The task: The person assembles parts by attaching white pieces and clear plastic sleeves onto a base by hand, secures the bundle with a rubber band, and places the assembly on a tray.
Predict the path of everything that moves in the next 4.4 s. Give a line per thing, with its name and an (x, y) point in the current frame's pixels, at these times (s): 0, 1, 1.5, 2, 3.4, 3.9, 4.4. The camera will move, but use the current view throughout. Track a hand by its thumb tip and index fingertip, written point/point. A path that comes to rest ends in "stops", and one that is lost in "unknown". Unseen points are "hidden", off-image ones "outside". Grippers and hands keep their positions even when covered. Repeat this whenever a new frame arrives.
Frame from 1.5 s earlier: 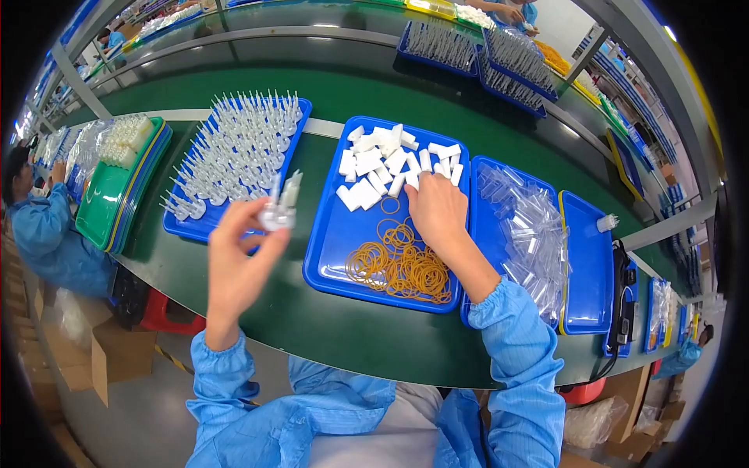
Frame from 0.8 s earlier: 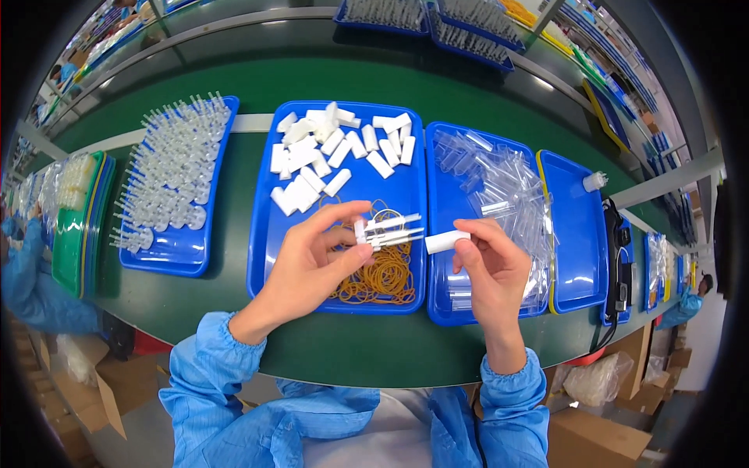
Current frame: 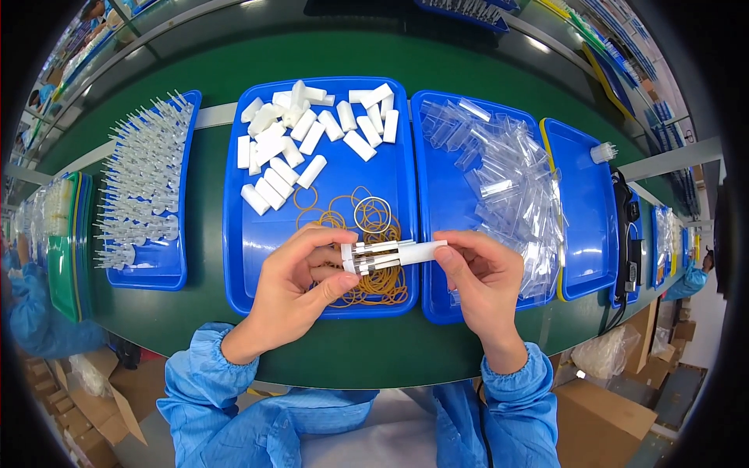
clear plastic base with prongs: (357, 257) (320, 221) (238, 181) (318, 225) (342, 249) (352, 260) (349, 257)
white oblong piece: (421, 252) (346, 216) (260, 169) (344, 230) (365, 260) (373, 266) (373, 260)
white oblong piece: (311, 171) (311, 171) (311, 178) (410, 248) (418, 251) (415, 256) (376, 252)
left hand: (355, 277)/(355, 237) (321, 240)/(314, 200) (229, 184)/(231, 159) (318, 242)/(313, 204) (338, 271)/(336, 232) (353, 281)/(350, 241) (355, 277)/(351, 241)
right hand: (439, 252)/(435, 232) (420, 246)/(422, 230) (335, 178)/(319, 169) (432, 240)/(421, 223) (432, 240)/(425, 239) (422, 253)/(428, 249) (403, 265)/(404, 243)

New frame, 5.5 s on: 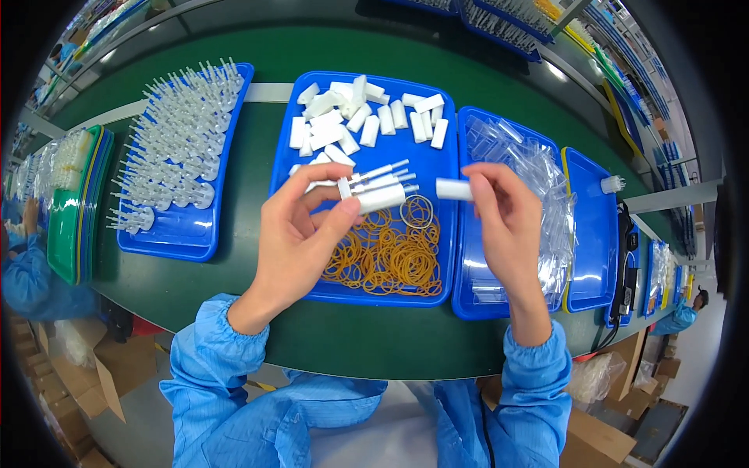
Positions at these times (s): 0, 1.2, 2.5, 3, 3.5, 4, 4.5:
clear plastic base with prongs: (353, 193) (395, 249) (350, 200) (376, 223) (384, 240) (393, 249) (397, 248)
white oblong piece: (380, 198) (417, 255) hidden hidden hidden hidden hidden
white oblong piece: (455, 190) (452, 247) (374, 196) (404, 225) hidden hidden hidden
white oblong piece: (439, 133) (439, 133) (438, 130) (469, 228) (468, 245) (468, 248) (456, 251)
left hand: (357, 205)/(352, 173) (396, 268)/(402, 234) (355, 198)/(354, 181) (382, 238)/(378, 204) (380, 253)/(388, 225) (390, 270)/(395, 229) (394, 271)/(400, 231)
right hand: (466, 184)/(461, 181) (467, 241)/(456, 236) (436, 144)/(448, 123) (462, 239)/(468, 207) (469, 254)/(468, 237) (474, 242)/(469, 235) (466, 247)/(457, 240)

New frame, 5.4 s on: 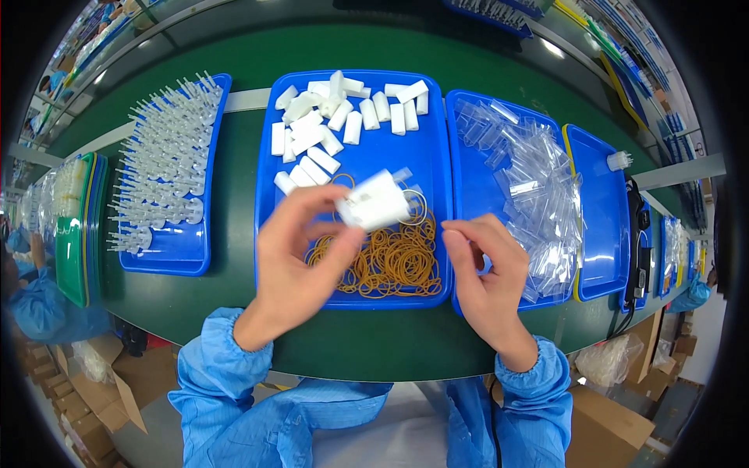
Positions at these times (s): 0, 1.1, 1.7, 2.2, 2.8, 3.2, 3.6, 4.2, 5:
clear plastic base with prongs: (352, 209) (360, 228) (370, 240) (371, 242) (382, 251) (381, 250) (383, 252) (348, 219) (321, 212)
white oblong piece: (378, 201) (389, 234) hidden hidden hidden hidden hidden hidden hidden
white oblong piece: (397, 118) (461, 237) (457, 242) (453, 245) (442, 255) (422, 249) (417, 250) (377, 218) (346, 211)
left hand: (356, 234)/(345, 192) (365, 246)/(364, 206) (368, 254)/(370, 219) (371, 259)/(372, 220) (385, 274)/(386, 232) (387, 271)/(386, 234) (390, 273)/(387, 238) (351, 232)/(348, 201) (321, 201)/(338, 190)
right hand: (446, 236)/(445, 225) (470, 233)/(465, 219) (469, 239)/(457, 228) (464, 239)/(454, 230) (452, 254)/(443, 239) (446, 253)/(443, 237) (439, 260)/(437, 239) (473, 227)/(480, 212) (489, 137)/(483, 122)

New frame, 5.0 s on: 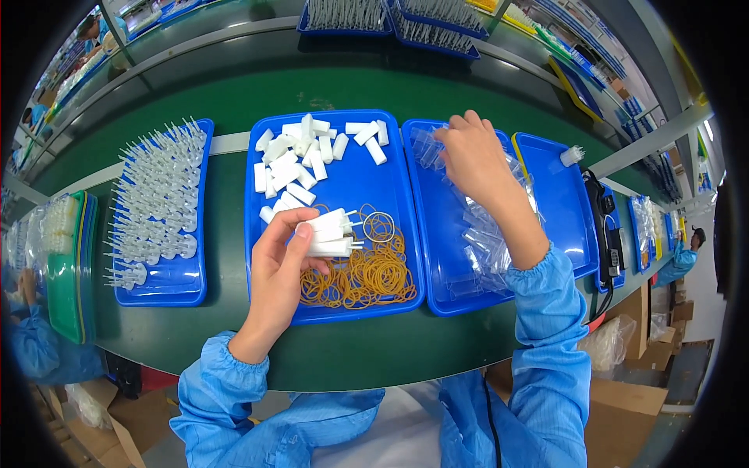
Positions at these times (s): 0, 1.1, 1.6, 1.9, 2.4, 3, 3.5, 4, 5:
clear plastic base with prongs: (307, 236) (320, 256) (332, 263) (336, 267) (338, 266) (335, 272) (331, 276) stops
white oblong piece: (329, 233) (341, 253) (353, 260) (357, 266) (358, 262) (354, 270) (349, 275) stops
clear plastic sleeve: hidden (402, 239) (407, 255) (400, 264) (402, 262) (398, 267) (397, 272) stops
left hand: (307, 226)/(320, 217) (330, 254)/(343, 233) (351, 263)/(358, 244) (353, 265)/(361, 252) (364, 275)/(363, 247) (364, 282)/(364, 259) (357, 287)/(359, 262) (358, 285)/(357, 264) (361, 292)/(360, 265)
right hand: (448, 158)/(441, 145) (419, 254)/(416, 241) (412, 263)/(410, 241) (401, 274)/(400, 249) (399, 273)/(401, 250) (397, 275)/(400, 252) (394, 285)/(400, 262) (392, 282)/(397, 260) (391, 287)/(390, 263)

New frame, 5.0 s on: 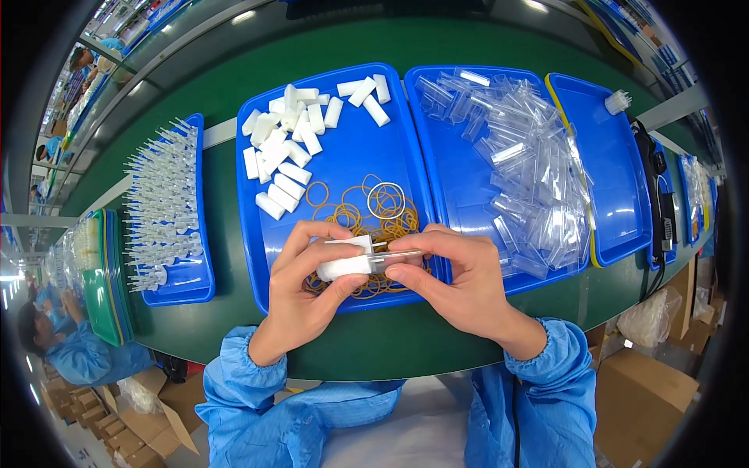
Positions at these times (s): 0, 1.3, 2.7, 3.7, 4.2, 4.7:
clear plastic base with prongs: (326, 267) (352, 269) (326, 254) (323, 254) (325, 262) (325, 265)
white oblong piece: (348, 266) (379, 271) hidden hidden hidden hidden
clear plastic sleeve: (397, 260) (379, 271) (350, 247) hidden hidden hidden
clear plastic sleeve: hidden hidden (414, 250) (401, 242) (395, 251) (398, 251)
left hand: (364, 280)/(358, 250) (341, 262)/(375, 242) (351, 264)/(356, 225) (353, 266)/(355, 230) (358, 270)/(356, 239) (360, 275)/(359, 248)
right hand: (393, 276)/(392, 247) (391, 300)/(385, 257) (433, 262)/(413, 224) (410, 257)/(405, 223) (406, 267)/(403, 235) (407, 265)/(404, 235)

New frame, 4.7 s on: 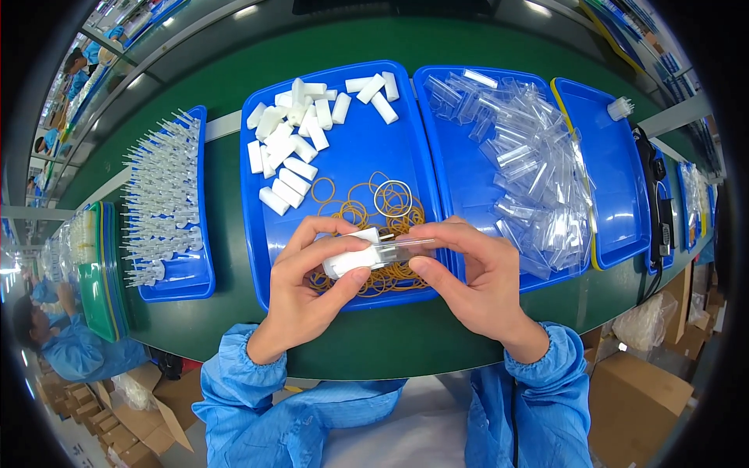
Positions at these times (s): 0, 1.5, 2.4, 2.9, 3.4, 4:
clear plastic base with prongs: (331, 262) (337, 266) (358, 269) (332, 250) (331, 245) (327, 252)
clear plastic sleeve: (406, 249) (409, 262) (387, 274) (359, 256) (357, 241) hidden
clear plastic sleeve: hidden hidden hidden hidden (466, 208) (414, 261)
left hand: (366, 273)/(366, 245) (368, 281)/(374, 246) (346, 263)/(384, 234) (338, 243)/(348, 230) (352, 252)/(356, 216) (354, 259)/(360, 229)
right hand: (415, 264)/(412, 233) (412, 277)/(411, 246) (401, 294)/(401, 264) (520, 186)/(523, 172) (467, 219)/(465, 189) (430, 276)/(428, 259)

